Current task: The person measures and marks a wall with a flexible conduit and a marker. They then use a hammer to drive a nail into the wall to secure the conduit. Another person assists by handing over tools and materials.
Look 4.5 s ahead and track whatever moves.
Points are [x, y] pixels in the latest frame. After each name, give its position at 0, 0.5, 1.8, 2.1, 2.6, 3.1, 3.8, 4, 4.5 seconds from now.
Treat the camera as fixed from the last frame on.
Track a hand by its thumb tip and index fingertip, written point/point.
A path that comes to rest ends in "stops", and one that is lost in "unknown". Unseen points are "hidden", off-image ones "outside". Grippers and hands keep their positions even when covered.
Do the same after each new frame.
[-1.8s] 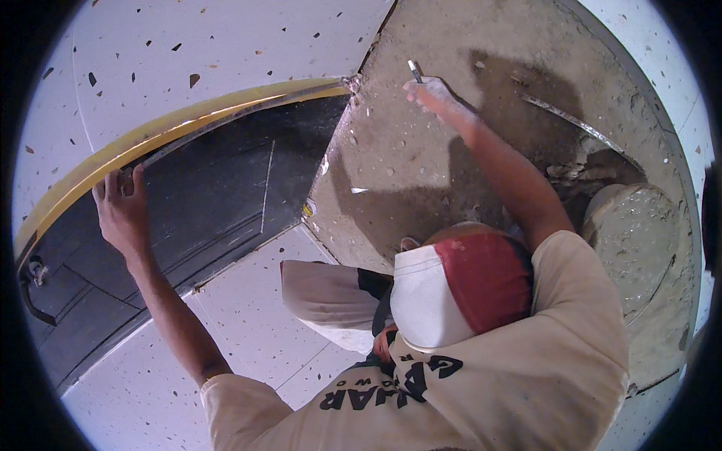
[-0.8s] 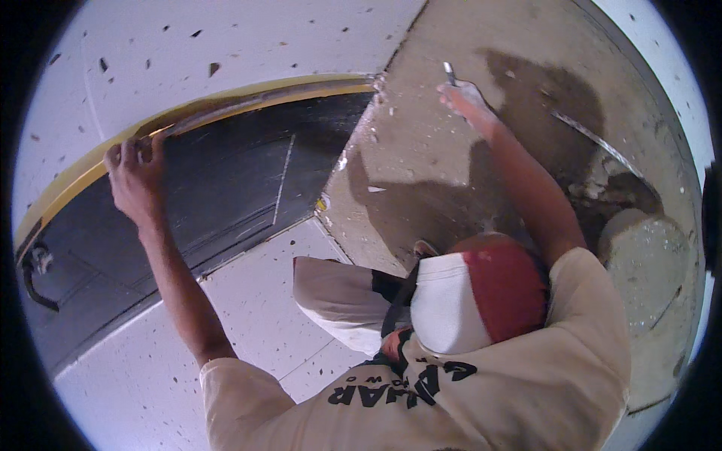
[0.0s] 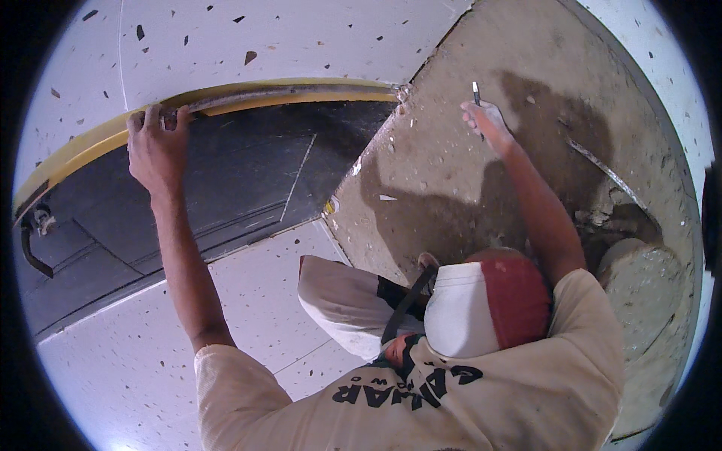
black marker with white cap: [477, 98] [472, 95] [322, 98] [326, 91] [303, 64] [284, 73] stops
right hand: [466, 105]/[464, 109] [460, 102]/[459, 106] [327, 103]/[323, 89] [325, 95]/[332, 87] [287, 67]/[288, 73] [271, 82]/[269, 77] stops

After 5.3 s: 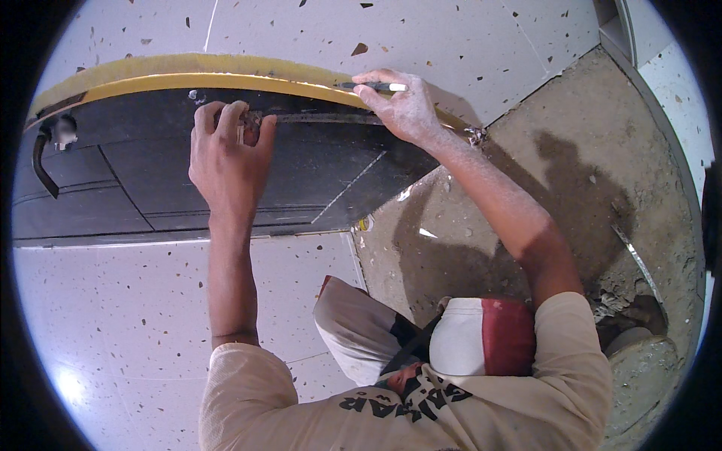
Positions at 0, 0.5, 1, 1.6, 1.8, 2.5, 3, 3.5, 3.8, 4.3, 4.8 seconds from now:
black marker with white cap: [375, 86] [375, 85] [377, 85] [481, 104] [474, 85] hidden hidden hidden hidden hidden hidden
tape measure: [248, 126] [233, 165] [238, 196] [178, 202] [114, 197] [61, 175] [58, 280] [125, 412] [157, 436] [180, 442] outside
black door with yellow edge: [276, 169] [276, 169] [276, 169] [276, 169] [276, 169] [99, 167] [96, 191] [117, 300] [128, 333] [140, 349] [158, 365]
left hand: [268, 121]/[242, 108] [251, 156]/[227, 150] [258, 185]/[235, 181] [196, 189]/[168, 180] [120, 176]/[100, 178] [58, 180]/[63, 153] [58, 284]/[54, 249] [130, 419]/[114, 386] [161, 445]/[152, 423] [181, 446]/[174, 428] outside
right hand: [362, 90]/[359, 85] [363, 88]/[359, 83] [366, 87]/[363, 82] [470, 97]/[469, 92] [458, 79]/[463, 80] unknown

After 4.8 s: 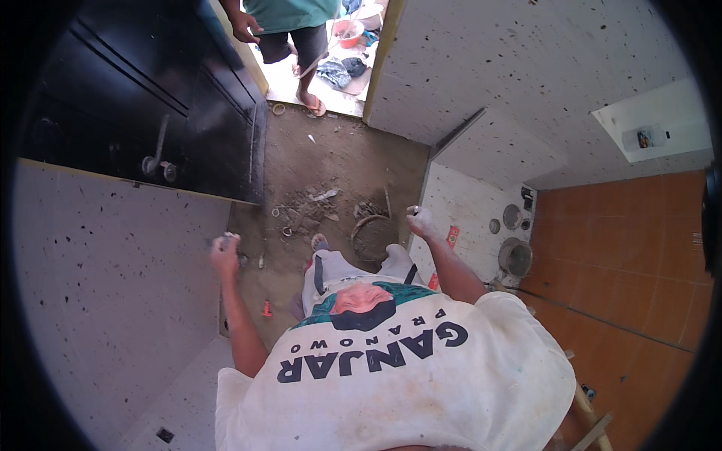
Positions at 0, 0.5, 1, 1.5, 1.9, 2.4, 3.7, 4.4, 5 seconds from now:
black marker with white cap: [413, 211] [418, 217] [424, 224] [448, 244] [433, 224] [432, 179] [380, 106] [364, 161] [368, 155]
left hand: [234, 239]/[229, 240] [349, 338]/[346, 335] [354, 349]/[353, 345] [356, 357]/[354, 349] [358, 357]/[353, 346] [382, 330]/[374, 317] [353, 268]/[350, 268] [349, 249]/[353, 252] [361, 240]/[364, 248]
right hand: [410, 219]/[408, 216] [466, 252]/[468, 253] [424, 232]/[423, 232] [446, 251]/[446, 253] [428, 231]/[427, 227] [428, 184]/[424, 181] [375, 105]/[374, 91] [362, 164]/[355, 159] [363, 158]/[358, 153]

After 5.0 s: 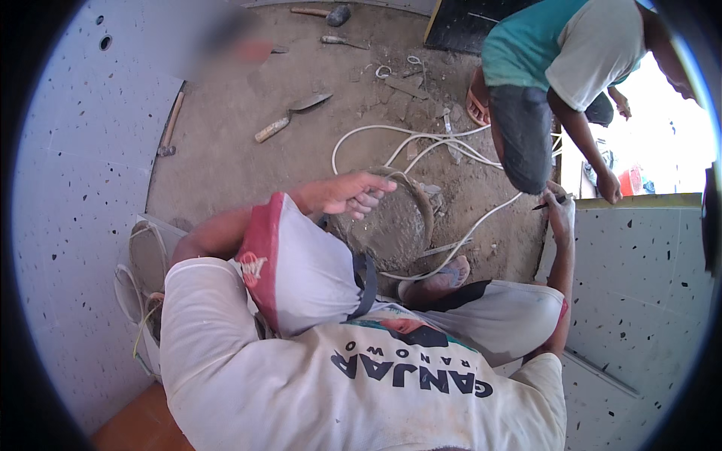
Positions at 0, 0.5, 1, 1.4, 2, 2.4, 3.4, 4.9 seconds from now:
black marker with white cap: [548, 203] [545, 206] [542, 209] [557, 222] [559, 226] [587, 238] [589, 309] [587, 301]
bucket of mortar: [381, 220] [377, 158] [309, 64] [286, 63] [298, 57] stops
long translucent flexible hose: [434, 139] [434, 139] [434, 139] [434, 139] [434, 139] [434, 139] [561, 161] [576, 274]
left hand: [391, 183]/[371, 190] [347, 110]/[335, 126] [274, 2]/[272, 17] [263, 13]/[264, 22] [298, 148]/[301, 157] [339, 199]/[310, 186] [617, 219]/[617, 205] [628, 288]/[629, 276]
right hand: [547, 191]/[548, 184] [531, 182]/[531, 180] [540, 198]/[538, 198] [553, 214]/[550, 214] [556, 218]/[552, 215] [588, 228]/[585, 224] [592, 302]/[594, 294] [589, 288]/[580, 292]

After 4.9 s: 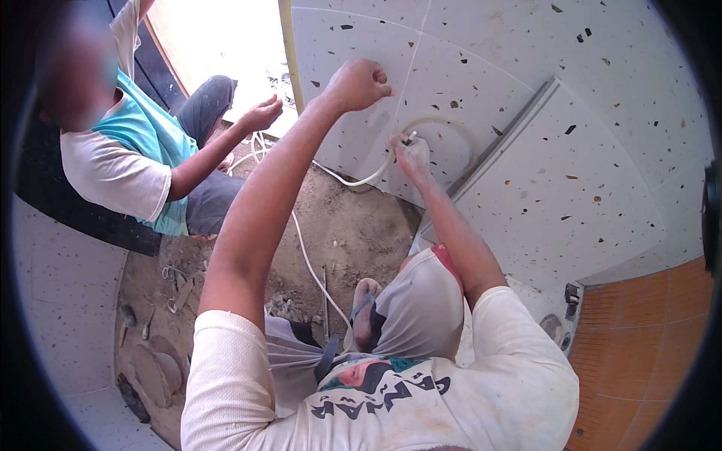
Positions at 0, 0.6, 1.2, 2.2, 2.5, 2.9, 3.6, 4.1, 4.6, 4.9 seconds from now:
black marker with white cap: [408, 140] [402, 123] [442, 94] [438, 79] [439, 79] [442, 82] [459, 74] [457, 57] [452, 62] [442, 67]
long translucent flexible hose: [397, 124] [416, 88] [424, 79] [427, 81] [428, 79] [436, 77] [445, 64] [442, 53] [438, 56] [437, 59]
left hand: [389, 91]/[375, 86] [407, 93]/[398, 88] [406, 91]/[400, 87] [402, 113]/[393, 107] [400, 108]/[395, 104] [405, 98]/[400, 96] [408, 94]/[401, 96] [407, 97]/[400, 82] [406, 95]/[399, 87] [407, 95]/[402, 90]
right hand: [391, 138]/[396, 150] [387, 133]/[398, 136] [417, 85]/[423, 90] [412, 72]/[420, 84] [413, 72]/[419, 85] [414, 73]/[421, 82] [437, 59]/[439, 68] [432, 44]/[437, 55] [427, 50]/[430, 57] [422, 60]/[420, 59]

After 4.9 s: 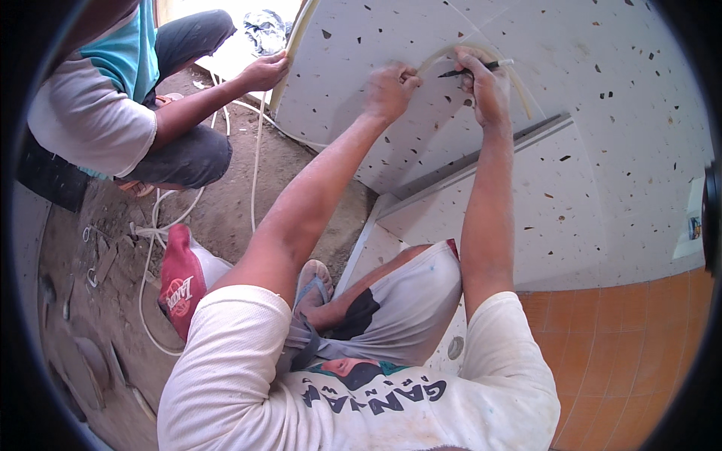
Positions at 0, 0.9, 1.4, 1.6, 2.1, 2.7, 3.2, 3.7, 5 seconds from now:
black marker with white cap: [477, 69] [466, 60] [463, 59] [464, 60] [459, 58] [457, 57] [459, 61] [461, 73] [444, 93]
long translucent flexible hose: [434, 56] [429, 62] [423, 65] [423, 66] [416, 68] [411, 70] [414, 71] [414, 74] [409, 79]
left hand: [418, 80]/[413, 74] [418, 83]/[410, 77] [409, 87]/[405, 76] [408, 87]/[403, 78] [400, 99]/[393, 87] [393, 103]/[387, 93] stops
right hand: [463, 55]/[458, 54] [462, 60]/[457, 49] [459, 59]/[456, 49] [460, 59]/[455, 50] [454, 56]/[450, 48] [448, 57]/[444, 51] [455, 60]/[449, 53] [453, 72]/[446, 68] [436, 93]/[431, 86]

